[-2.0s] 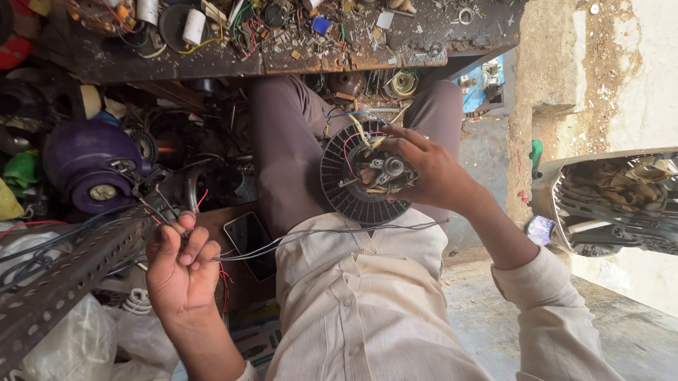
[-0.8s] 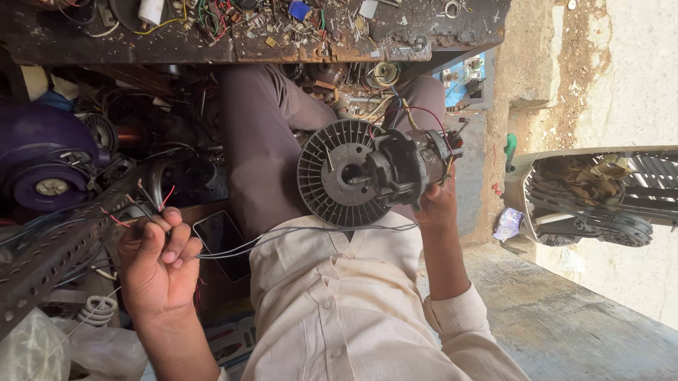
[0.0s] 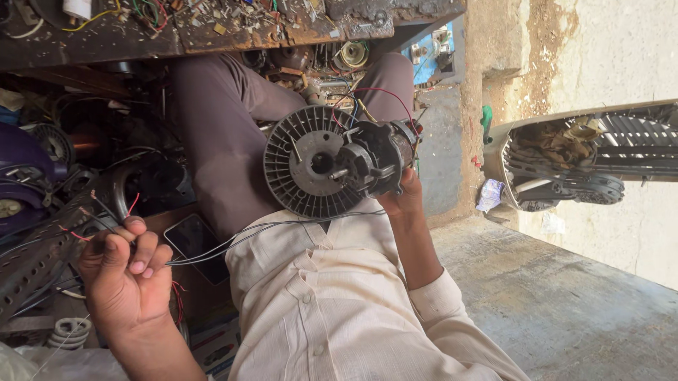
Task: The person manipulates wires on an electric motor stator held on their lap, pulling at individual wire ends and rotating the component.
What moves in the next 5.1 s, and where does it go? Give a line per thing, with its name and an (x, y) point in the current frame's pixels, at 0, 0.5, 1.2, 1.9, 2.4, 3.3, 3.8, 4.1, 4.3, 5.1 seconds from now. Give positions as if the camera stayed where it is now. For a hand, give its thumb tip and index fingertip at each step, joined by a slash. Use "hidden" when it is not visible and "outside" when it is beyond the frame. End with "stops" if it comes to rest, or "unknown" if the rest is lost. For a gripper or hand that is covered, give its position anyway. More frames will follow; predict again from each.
electric motor with coloured leads: (379, 156) (380, 157) (340, 161) (342, 158) (342, 158) (342, 158) (342, 158) (343, 161) (340, 162) (333, 165)
black two-core cable with stripped ends: (143, 246) (141, 249) (149, 250) (158, 239) (170, 226) (205, 213) (203, 214) (205, 215) stops
left hand: (108, 247)/(123, 247) (112, 248)/(126, 248) (126, 243)/(131, 236) (144, 234)/(146, 228) (159, 220)/(165, 216) (203, 211)/(205, 209) (201, 212)/(201, 209) (204, 214)/(205, 213) (204, 216)/(206, 213) (207, 216)/(210, 215)
right hand: (410, 172)/(382, 145) (379, 190)/(397, 135) (331, 194)/(343, 143) (296, 118)/(291, 110) (288, 132)/(287, 136) (292, 132)/(263, 144) (305, 140)/(293, 158) (301, 138)/(291, 142) (302, 142)/(286, 138) (311, 158)/(296, 163)

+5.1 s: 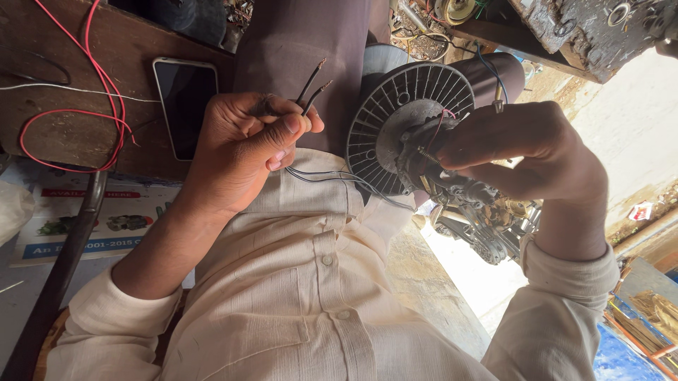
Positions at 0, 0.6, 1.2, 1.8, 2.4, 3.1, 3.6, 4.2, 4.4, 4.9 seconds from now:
black two-core cable with stripped ends: (291, 127) (291, 127) (294, 130) (290, 126) (301, 133) (319, 136) (298, 120) (295, 106) (304, 107) (305, 117)
small thin yellowish stick: hidden hidden hidden hidden (475, 218) (461, 211) (495, 211) (484, 209) (472, 197) (468, 204)
left hand: (294, 124)/(299, 127) (296, 123)/(299, 126) (296, 125)/(299, 128) (290, 124)/(295, 122) (300, 124)/(308, 120) (315, 121)/(323, 117) (291, 101)/(296, 102) (296, 82)/(298, 87) (307, 83)/(310, 86) (305, 100)/(310, 100)
right hand: (462, 163)/(454, 159) (460, 159)/(455, 146) (446, 181)/(471, 163) (498, 167)/(505, 161) (488, 223)/(503, 225) (458, 216)/(470, 225) (487, 215)/(503, 225) (478, 213)/(490, 219) (473, 203)/(480, 197) (462, 213)/(467, 204)

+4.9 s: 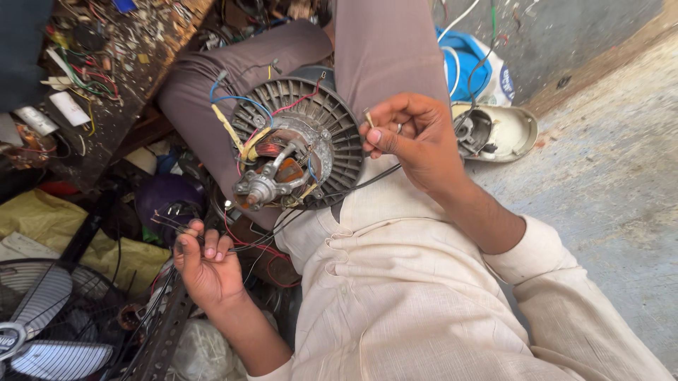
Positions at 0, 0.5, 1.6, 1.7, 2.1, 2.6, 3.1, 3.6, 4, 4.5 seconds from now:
electric motor with coloured leads: (281, 164) (281, 164) (291, 156) (288, 154) (254, 164) (269, 177) (238, 176) (191, 228) (228, 204) (241, 194)
black two-core cable with stripped ends: (201, 240) (208, 244) (215, 246) (216, 245) (215, 250) (217, 253) (212, 258) (213, 256) (212, 258) (219, 250)
left hand: (183, 243)/(187, 239) (198, 243)/(204, 239) (212, 243)/(214, 241) (212, 243)/(215, 241) (212, 250)/(216, 247) (214, 254)/(221, 251) (212, 259)/(214, 257) (211, 257)/(214, 253) (210, 259)/(214, 257) (218, 248)/(222, 246)
right hand: (374, 135)/(375, 118) (359, 186)/(380, 177) (315, 191)/(287, 125) (313, 192)/(289, 124) (271, 210)/(223, 62) (299, 198)/(244, 166) (267, 208)/(218, 189) (212, 257)/(172, 185) (253, 244)/(192, 201) (262, 235)/(192, 200)

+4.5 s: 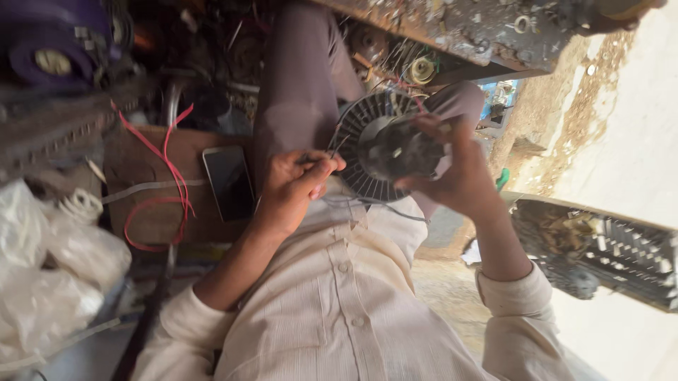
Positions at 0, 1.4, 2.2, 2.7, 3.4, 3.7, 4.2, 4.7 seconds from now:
electric motor with coloured leads: (403, 150) (423, 161) stops
black two-core cable with stripped ends: (326, 167) (292, 168) (282, 160) (282, 151) (289, 150) (290, 150) (287, 157) (304, 163)
left hand: (329, 165)/(334, 167) (285, 159)/(289, 158) (272, 153)/(277, 150) (274, 144)/(278, 140) (283, 146)/(287, 141) (282, 144)/(288, 143) (280, 150)/(286, 147) (294, 160)/(300, 157)
right hand: (396, 189)/(432, 128) (465, 160)/(475, 150) (471, 153)/(475, 155) (436, 178)/(438, 166) (431, 190)/(430, 181) (422, 196)/(424, 187) (428, 199)/(430, 187) (446, 187)/(456, 177)

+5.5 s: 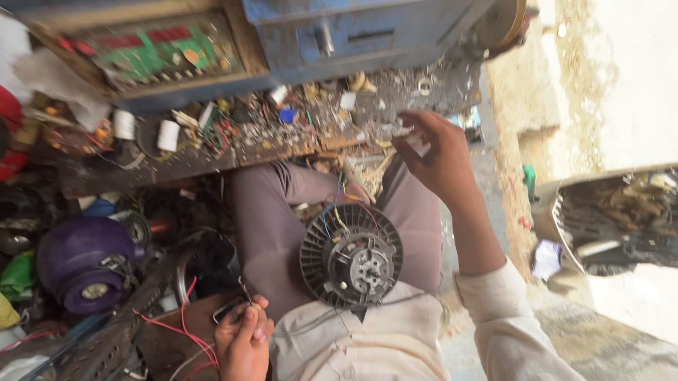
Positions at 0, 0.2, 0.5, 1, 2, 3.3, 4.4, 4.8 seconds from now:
electric motor with coloured leads: (360, 265) (360, 265) (360, 265) (360, 265) (360, 265) (360, 265) (346, 254) (341, 258)
black two-core cable with stripped ends: (255, 310) (255, 308) (205, 360) (251, 336) (183, 367) hidden hidden hidden
left hand: (250, 312)/(256, 305) (251, 311)/(256, 306) (236, 312)/(242, 310) (165, 303)/(173, 307) (135, 357)/(150, 353) (312, 291)/(301, 293) (337, 266)/(317, 247) (342, 268)/(315, 245)
right hand: (395, 140)/(397, 113) (417, 174)/(421, 152) (448, 172)/(459, 163) (464, 200)/(469, 182) (669, 238)/(676, 237) (464, 232)/(461, 217) (345, 269)/(330, 266) (342, 261)/(333, 259)

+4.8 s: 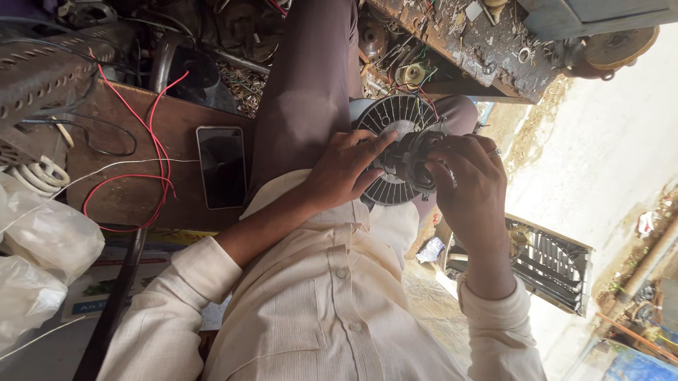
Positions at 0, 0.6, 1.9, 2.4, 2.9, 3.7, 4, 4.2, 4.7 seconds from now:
electric motor with coloured leads: (415, 161) (421, 160) (421, 157) (420, 154) (423, 155) (443, 158) (437, 168) (425, 172) (433, 165)
left hand: (380, 172)/(391, 131) (385, 175)/(393, 130) (384, 172)/(394, 127) (386, 170)/(394, 125) (385, 169)/(395, 124) (404, 181)/(405, 122) (402, 179)/(402, 145) (391, 180)/(390, 155) (391, 165)/(387, 154)
right hand: (430, 164)/(433, 155) (419, 178)/(435, 154) (426, 166)/(437, 158) (420, 166)/(436, 150) (425, 166)/(438, 149) (454, 204)/(502, 134) (460, 212)/(462, 151) (471, 204)/(458, 160) (487, 181)/(469, 140)

